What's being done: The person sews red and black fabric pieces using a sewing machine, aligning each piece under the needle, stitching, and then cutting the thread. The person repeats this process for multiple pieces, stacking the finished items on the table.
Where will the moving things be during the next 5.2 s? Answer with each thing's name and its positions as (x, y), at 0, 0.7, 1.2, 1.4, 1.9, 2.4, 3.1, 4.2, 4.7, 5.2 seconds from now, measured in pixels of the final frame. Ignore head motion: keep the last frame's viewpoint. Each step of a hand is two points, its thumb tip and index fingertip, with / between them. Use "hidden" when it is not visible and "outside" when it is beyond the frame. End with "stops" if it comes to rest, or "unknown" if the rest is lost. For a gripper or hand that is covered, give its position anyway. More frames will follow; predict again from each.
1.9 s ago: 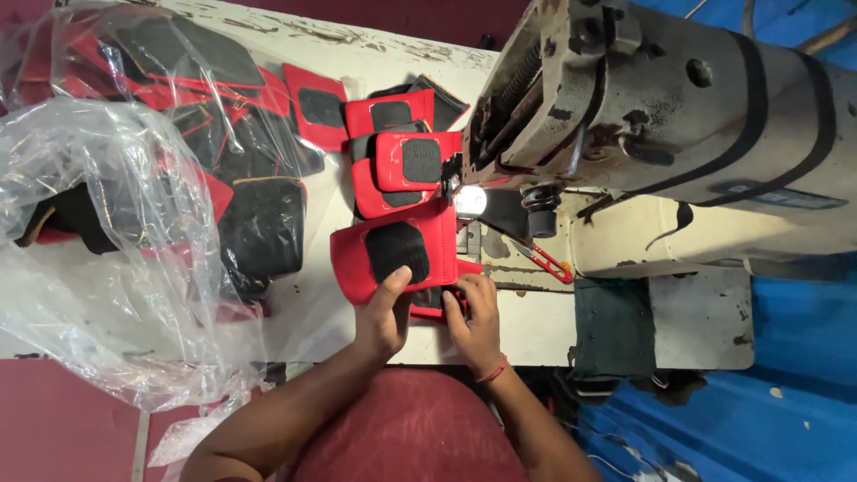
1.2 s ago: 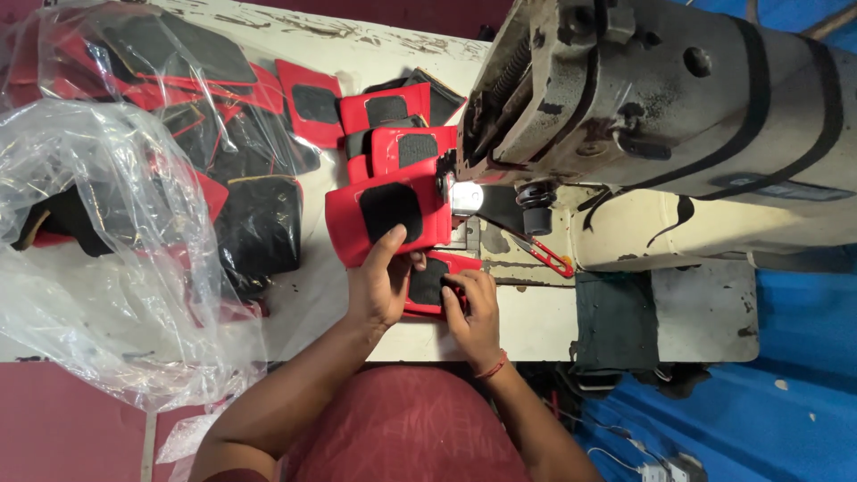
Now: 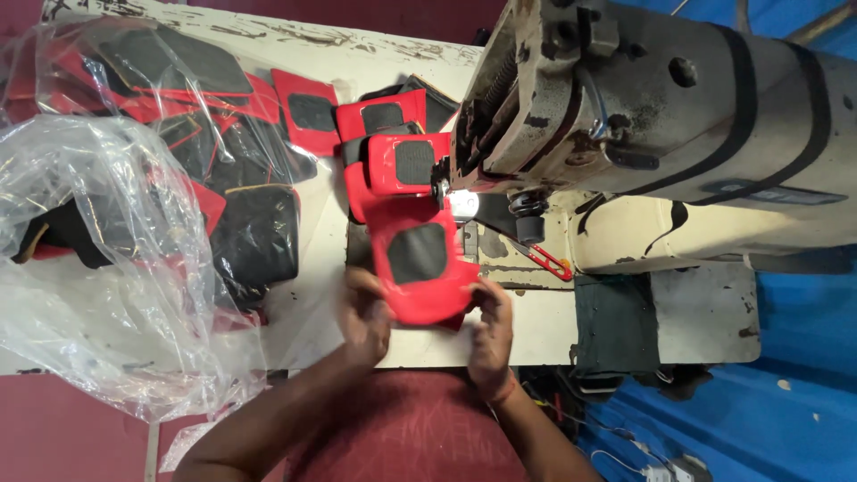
red fabric piece with black patch: (419, 258) (489, 239) (487, 227) (485, 217) (469, 202) (443, 158) (407, 150) (393, 146) (417, 139) (392, 246)
left hand: (385, 297)/(378, 283) (439, 255)/(432, 241) (431, 252)/(430, 237) (429, 253)/(429, 234) (432, 218)/(427, 208) (425, 183)/(437, 174) (413, 195)/(420, 194) (414, 188)/(423, 194) (414, 160)/(433, 163) (413, 268)/(411, 251)
right hand: (477, 318)/(483, 280) (530, 263)/(552, 223) (528, 245)/(548, 205) (532, 223)/(544, 186) (537, 189)/(537, 178) (508, 190)/(520, 187) (463, 266)/(467, 239) unknown

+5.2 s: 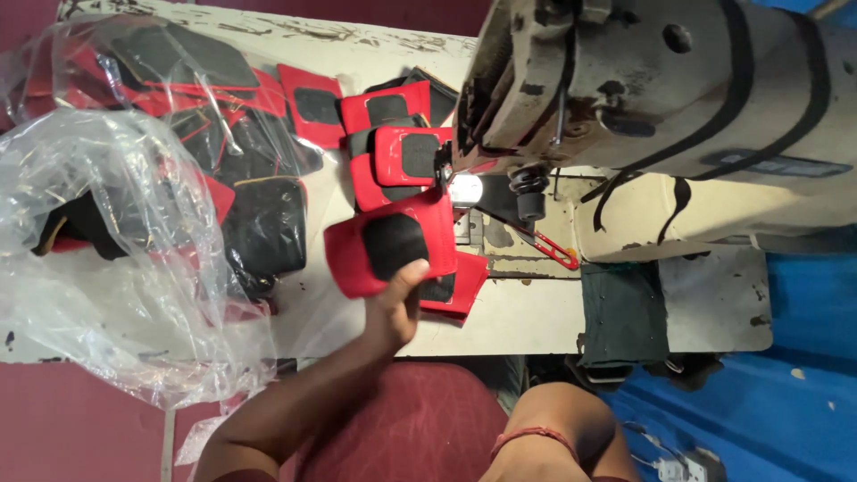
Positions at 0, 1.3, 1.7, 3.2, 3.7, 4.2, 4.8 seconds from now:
red fabric piece with black patch: (392, 244) (365, 228) (371, 214) (373, 164) (382, 155) (376, 129) (366, 143)
red fabric piece with black patch: (445, 284) (445, 284) (445, 284) (445, 284) (445, 284) (445, 284) (423, 274)
left hand: (413, 266)/(411, 249) (376, 259)/(350, 223) (382, 249)/(353, 214) (381, 199)/(355, 169) (393, 199)/(389, 189) (367, 149)/(336, 126) (407, 286)/(404, 270)

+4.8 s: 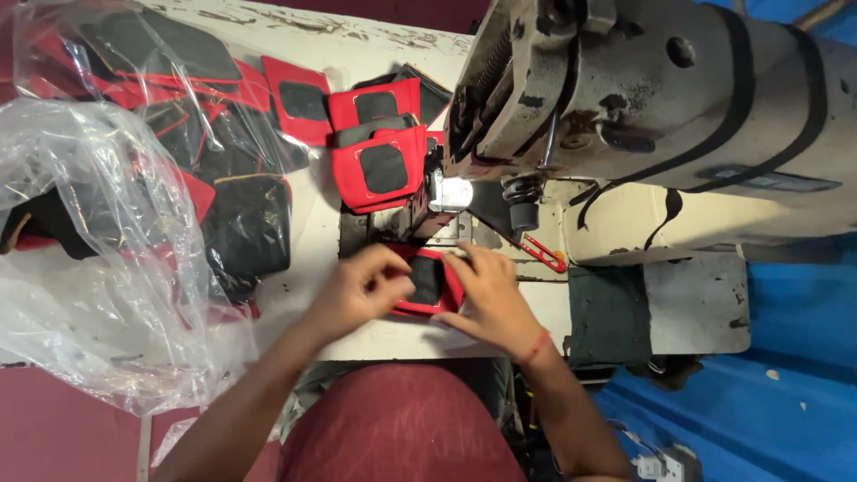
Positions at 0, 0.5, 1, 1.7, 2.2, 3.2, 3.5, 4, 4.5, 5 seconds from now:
red fabric piece with black patch: (382, 167) (382, 167) (382, 167) (382, 167) (382, 167) hidden hidden (414, 119) (407, 105) (402, 157)
red fabric piece with black patch: (423, 280) (397, 292) (367, 207) (380, 173) (380, 192) (373, 185) (373, 185) (373, 185) (373, 185) (415, 265)
red thread snips: (536, 250) (536, 250) (536, 250) (536, 250) (528, 247) (518, 254) (515, 250) (510, 243) (505, 237) (515, 250)
left hand: (403, 287)/(400, 271) (427, 357)/(432, 314) (402, 228)/(402, 224) (405, 202)/(407, 199) (408, 219)/(402, 212) (407, 206)/(401, 178) (422, 153)/(428, 117) (415, 168)/(409, 131) (335, 144)/(353, 122) (375, 237)/(385, 196)
right hand: (442, 314)/(452, 253) (426, 326)/(419, 247) (448, 307)/(462, 265) (505, 264)/(516, 247) (521, 270)/(538, 249) (522, 268)/(518, 258) (492, 199)/(502, 191) (477, 189)/(478, 177) (502, 244)/(508, 228) (454, 286)/(459, 241)

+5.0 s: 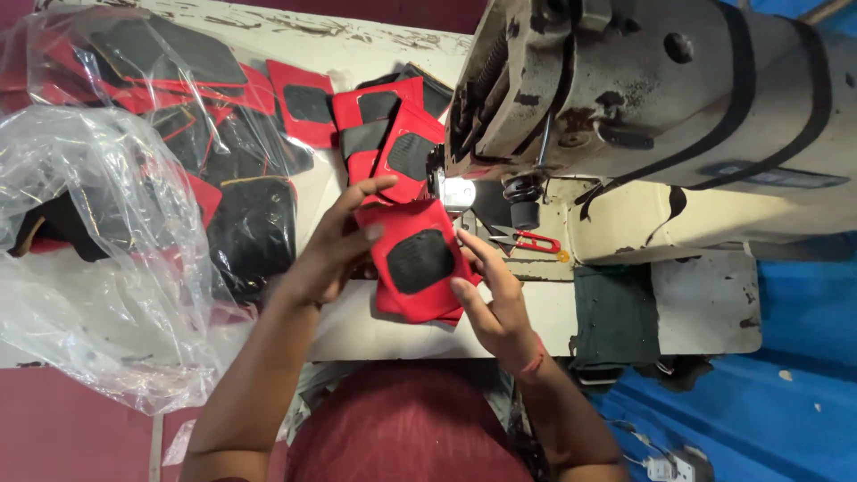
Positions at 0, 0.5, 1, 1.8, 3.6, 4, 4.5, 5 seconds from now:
red fabric piece with black patch: (419, 260) (400, 252) (392, 238) (396, 233) (356, 272) (366, 273) (361, 272) (386, 302)
shiny metal bobbin cover: (459, 191) (459, 191) (459, 191) (459, 191) (459, 191) (459, 191) (446, 186) (486, 193)
left hand: (379, 231)/(390, 192) (399, 206)/(394, 187) (390, 190)/(385, 173) (388, 177)/(388, 173) (354, 275)/(324, 206) (361, 279)/(340, 225) (357, 276)/(341, 236) (377, 310)/(374, 253)
right hand: (458, 280)/(463, 235) (435, 274)/(445, 228) (426, 260)/(437, 215) (429, 254)/(439, 210) unknown

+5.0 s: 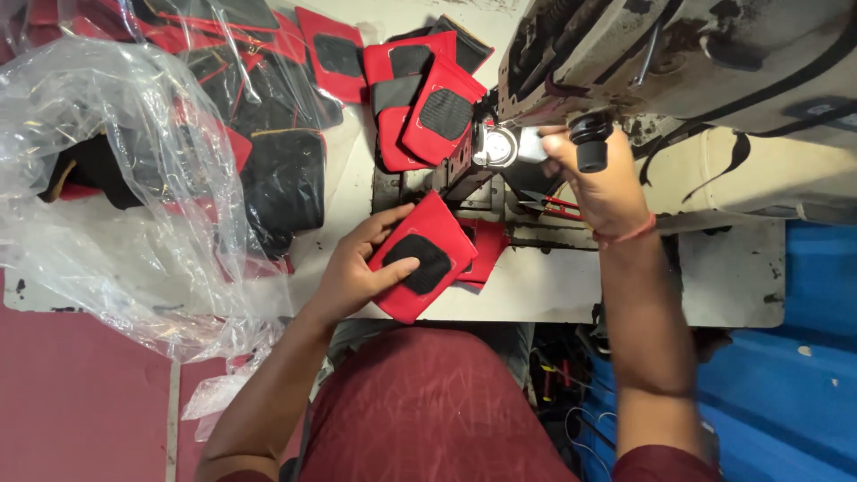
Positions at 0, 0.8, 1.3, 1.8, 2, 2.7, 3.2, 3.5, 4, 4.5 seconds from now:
red fabric piece with black patch: (418, 261) (407, 236) (422, 222) (429, 209) stops
shiny metal bobbin cover: (532, 145) (513, 140) hidden hidden hidden hidden (511, 206) stops
small metal bobbin: (497, 146) (497, 146) (497, 146) (497, 146) (497, 146) (505, 171) (510, 188) (514, 198) (520, 224) (503, 238)
left hand: (412, 266)/(409, 209) (402, 238)/(386, 192) (430, 197)/(428, 172) (470, 161)/(475, 143) (469, 158)/(472, 141) (475, 130)/(490, 104) (483, 165)/(483, 123) (499, 212)/(502, 179) (502, 244)/(503, 202) (449, 215)/(447, 219)
right hand: (542, 146)/(539, 147) (516, 139)/(512, 145) (519, 124)/(517, 134) (523, 111)/(522, 110) (517, 113)/(513, 117) (517, 141)/(518, 154) (534, 231)/(535, 216) (537, 230)/(537, 214) (514, 236)/(524, 221) (497, 242)/(509, 229)

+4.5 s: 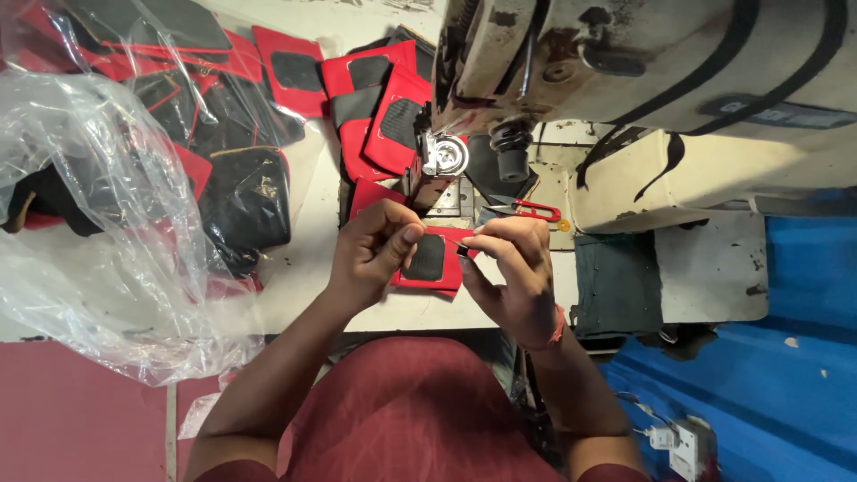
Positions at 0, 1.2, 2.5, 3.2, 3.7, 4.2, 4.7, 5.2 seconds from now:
small metal bobbin: (463, 249) (476, 256) (501, 253) (506, 254) (520, 248) (530, 252) (518, 253) (537, 247)
left hand: (415, 228)/(416, 232) (44, 205)/(69, 213) (437, 274)/(443, 288) (480, 302)/(496, 278) (183, 159)/(210, 148) (425, 245)/(431, 260) (391, 233)/(403, 203) (314, 195)/(335, 190)
right hand: (463, 252)/(471, 240) (476, 265)/(483, 249) (498, 263)/(509, 241) (500, 268)/(513, 241) (515, 255)/(527, 238) (524, 262)/(538, 243) (514, 267)/(525, 245) (531, 261)/(541, 242)

